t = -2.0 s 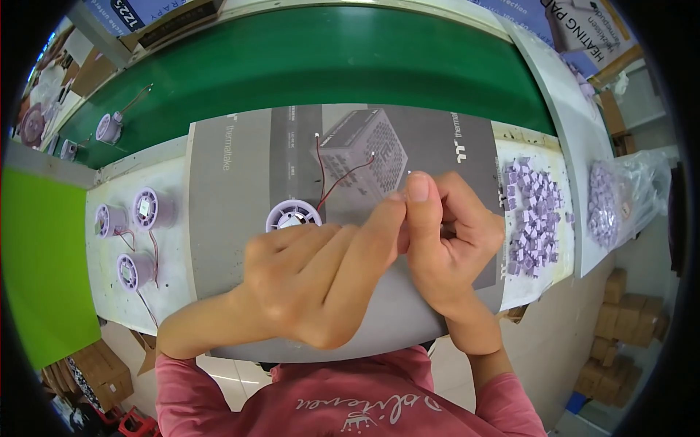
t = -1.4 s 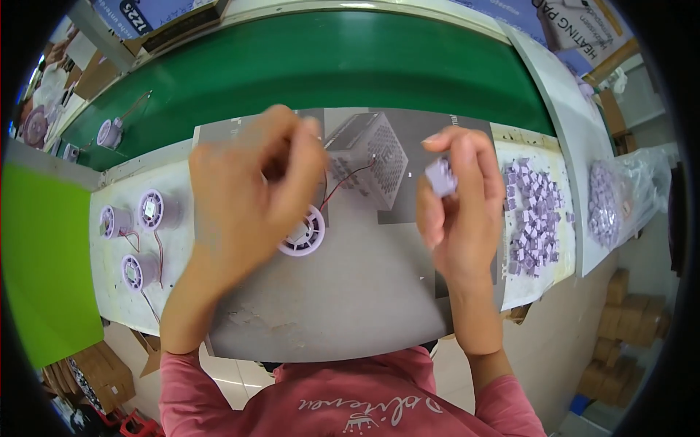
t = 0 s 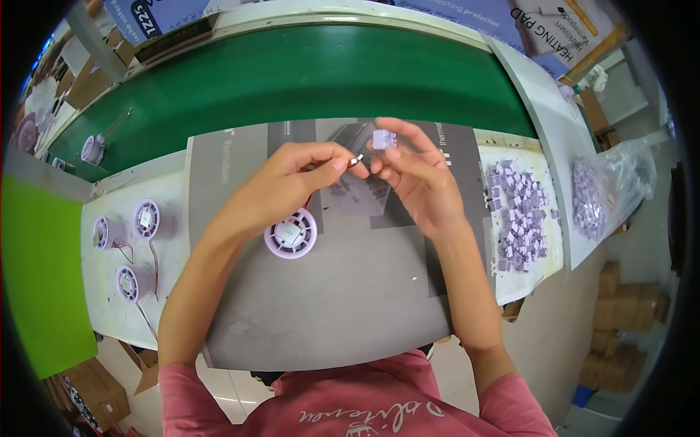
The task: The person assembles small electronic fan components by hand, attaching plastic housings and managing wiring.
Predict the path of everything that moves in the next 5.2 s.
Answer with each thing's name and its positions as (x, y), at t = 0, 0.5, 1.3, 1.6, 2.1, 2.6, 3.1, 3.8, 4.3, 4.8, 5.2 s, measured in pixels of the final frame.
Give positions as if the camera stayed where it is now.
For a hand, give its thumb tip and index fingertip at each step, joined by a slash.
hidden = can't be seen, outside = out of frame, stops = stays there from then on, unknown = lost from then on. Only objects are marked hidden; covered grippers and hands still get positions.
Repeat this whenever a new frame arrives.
round purple fan with wires: (291, 233) (292, 232) (294, 235) (290, 234) (299, 239) (314, 237) (316, 213) (325, 189) (298, 140) (195, 97) (165, 110)
small square purple housing: (384, 140) (381, 150) (372, 160) (376, 161) (365, 188) (347, 213) (339, 202) (356, 188) (321, 132) (205, 97) (181, 102)
left hand: (350, 164)/(358, 176) (353, 160)/(352, 171) (350, 162)/(355, 168) (361, 171)/(364, 175) (350, 207)/(341, 202) (328, 261)/(305, 226) (312, 239)/(313, 195) (329, 221)/(341, 161) (310, 168)/(327, 104) (201, 109)/(203, 76) (397, 65)/(407, 33)
right hand: (392, 151)/(378, 125) (382, 160)/(376, 130) (373, 175)/(367, 143) (380, 173)/(372, 142) (376, 198)/(364, 176) (359, 225)/(343, 204) (348, 215)/(337, 189) (371, 192)/(354, 170) (401, 165)/(410, 112) (491, 218)/(491, 200) (495, 227)/(496, 202)

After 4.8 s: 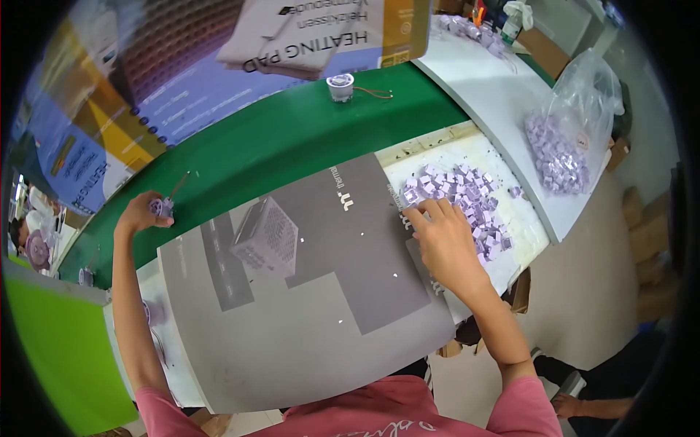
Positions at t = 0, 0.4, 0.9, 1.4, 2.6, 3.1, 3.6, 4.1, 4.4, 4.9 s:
round purple fan with wires: (160, 208) (139, 226) stops
small square purple housing: (168, 204) (149, 217) stops
round purple fan with wires: (340, 87) (340, 87) (297, 106) (214, 316) (225, 319) (220, 317) (220, 317) (222, 317) (224, 320) (236, 324)
small square purple housing: hidden hidden (447, 225) (330, 270) (266, 238) (264, 248) (261, 249) (260, 252) (259, 264) (272, 267)
left hand: (165, 218)/(159, 190) (303, 118)/(301, 83) (296, 130)/(288, 94) (238, 333)/(210, 290) (254, 270)/(265, 272) (244, 258)/(250, 258) (244, 258)/(255, 262) (245, 261)/(256, 265) (252, 273)/(259, 276) (261, 281)/(246, 255)
right hand: (423, 234)/(413, 217) (428, 242)/(415, 218) (434, 243)/(445, 207) (331, 285)/(319, 248) (270, 248)/(258, 223) (265, 255)/(259, 235) (270, 259)/(254, 237) (269, 259)/(250, 240) (267, 268)/(248, 251) (282, 274)/(266, 260)

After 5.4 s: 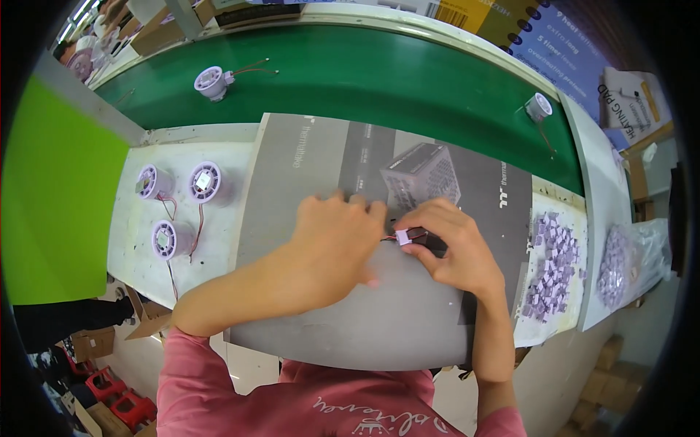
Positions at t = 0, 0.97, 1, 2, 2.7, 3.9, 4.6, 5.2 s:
round purple fan with wires: (347, 251) (362, 245) (362, 244) (396, 216) (297, 70) (253, 79) stops
small square purple housing: (404, 236) (385, 234) (386, 233) (424, 213) (296, 71) hidden (282, 82) (282, 82)
round purple fan with wires: (538, 107) (538, 107) (538, 107) (538, 107) (538, 107) (528, 134) (329, 240) (342, 249)
small square purple housing: hidden hidden hidden hidden hidden (561, 262) (503, 246) (457, 198)
left hand: (369, 260)/(375, 212) (335, 264)/(352, 223) (338, 263)/(354, 222) (382, 242)/(403, 193) (291, 93)/(287, 51) (450, 129)/(464, 95) (365, 233)/(370, 220) (412, 225)/(407, 228)
right hand: (411, 249)/(405, 229) (382, 252)/(380, 231) (383, 252)/(382, 231) (419, 225)/(420, 207) (516, 222)/(528, 189) (552, 275)/(567, 248) (491, 265)/(514, 218) (452, 211)/(468, 170)

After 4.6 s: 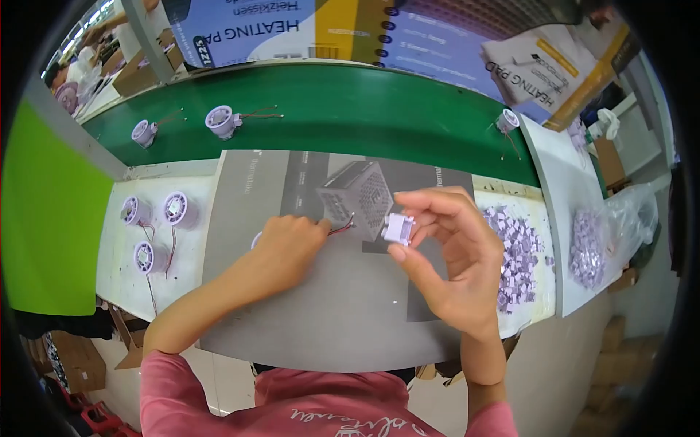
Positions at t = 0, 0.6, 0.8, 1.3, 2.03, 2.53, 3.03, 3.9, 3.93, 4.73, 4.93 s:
round purple fan with wires: (262, 241) (274, 254) (279, 253) (287, 244) (284, 253) hidden hidden (278, 266) (278, 266) (284, 263) (294, 263)
small square purple housing: (399, 228) (371, 202) (382, 200) (398, 203) (378, 210) (384, 219) (388, 220) (373, 221) (374, 223) (358, 236) (347, 244)
left hand: (311, 246)/(316, 234) (346, 232)/(345, 236) (354, 229)/(360, 235) (355, 216)/(357, 227) (347, 222)/(351, 224) (351, 231)/(355, 228) (348, 229)/(349, 225) (352, 222)/(350, 237) (353, 223)/(350, 239) (330, 249)/(333, 214) (322, 261)/(329, 224)
right hand: (396, 248)/(400, 201) (368, 211)/(368, 173) (378, 209)/(384, 173) (389, 208)/(395, 180) (375, 214)/(370, 190) (378, 206)/(364, 204) (380, 211)/(362, 213) (368, 226)/(362, 203) (368, 227)/(362, 205) (362, 245)/(358, 224) (354, 253)/(349, 235)

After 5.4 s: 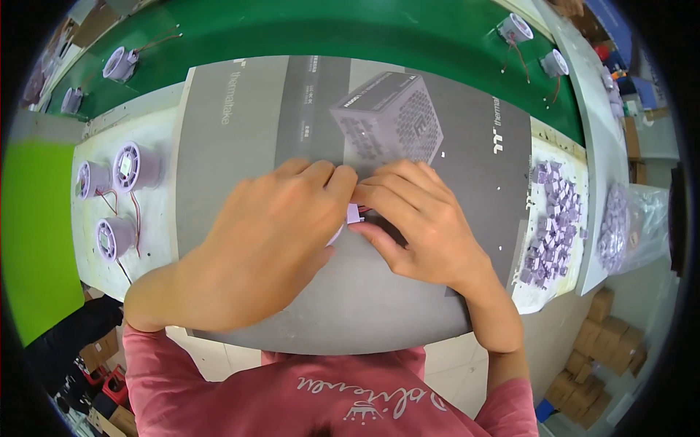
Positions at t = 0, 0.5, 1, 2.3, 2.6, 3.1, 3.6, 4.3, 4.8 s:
round purple fan with wires: (334, 234) (349, 180) (356, 166) (207, 27) (181, 47) stops
small square purple housing: (353, 213) (387, 179) (393, 172) (223, 25) (209, 29) (189, 37) stops
round purple fan with wires: (514, 29) (514, 29) (514, 29) (514, 29) (514, 29) (507, 19) (289, 203) (250, 240) (248, 229)
small square purple housing: hidden hidden hidden hidden hidden (563, 208) (600, 235) (462, 151) (398, 176)
left hand: (316, 245)/(333, 200) (353, 214)/(362, 157) (374, 207)/(377, 148) (221, 46)/(203, 22) (275, 4)/outside (439, 13)/(466, 11) (279, 203)/(267, 161) (363, 198)/(366, 192) (352, 181)/(349, 179)
right hand: (362, 225)/(359, 199) (386, 194)/(394, 162) (398, 180)/(400, 160) (518, 192)/(526, 156) (539, 205)/(548, 186) (554, 216)/(564, 196) (590, 259)/(607, 200) (442, 180)/(476, 119) (397, 187)/(417, 157)

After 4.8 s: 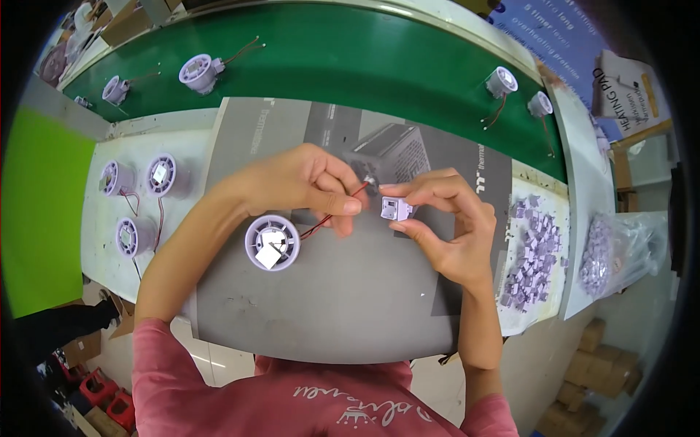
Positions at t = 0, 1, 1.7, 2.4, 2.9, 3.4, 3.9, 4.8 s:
round purple fan with wires: (272, 243) (269, 249) (263, 251) (267, 250) (268, 246) (272, 250) (284, 249) (285, 252)
small square purple housing: (395, 209) (367, 228) (353, 242) (360, 234) (366, 207) (370, 219) (374, 188) (406, 185)
left hand: (358, 211)/(355, 210) (366, 227)/(359, 236) (352, 248)/(348, 247) (361, 238)/(355, 233) (352, 212)/(358, 204) (360, 221)/(368, 216) (369, 193)/(373, 208) (379, 204)/(374, 214)
right hand: (394, 218)/(410, 195) (385, 219)/(381, 211) (379, 246)/(376, 243) (383, 244)/(384, 238) (380, 219)/(387, 215) (406, 235)/(406, 213) (383, 198)/(384, 175) (416, 189)/(395, 162)

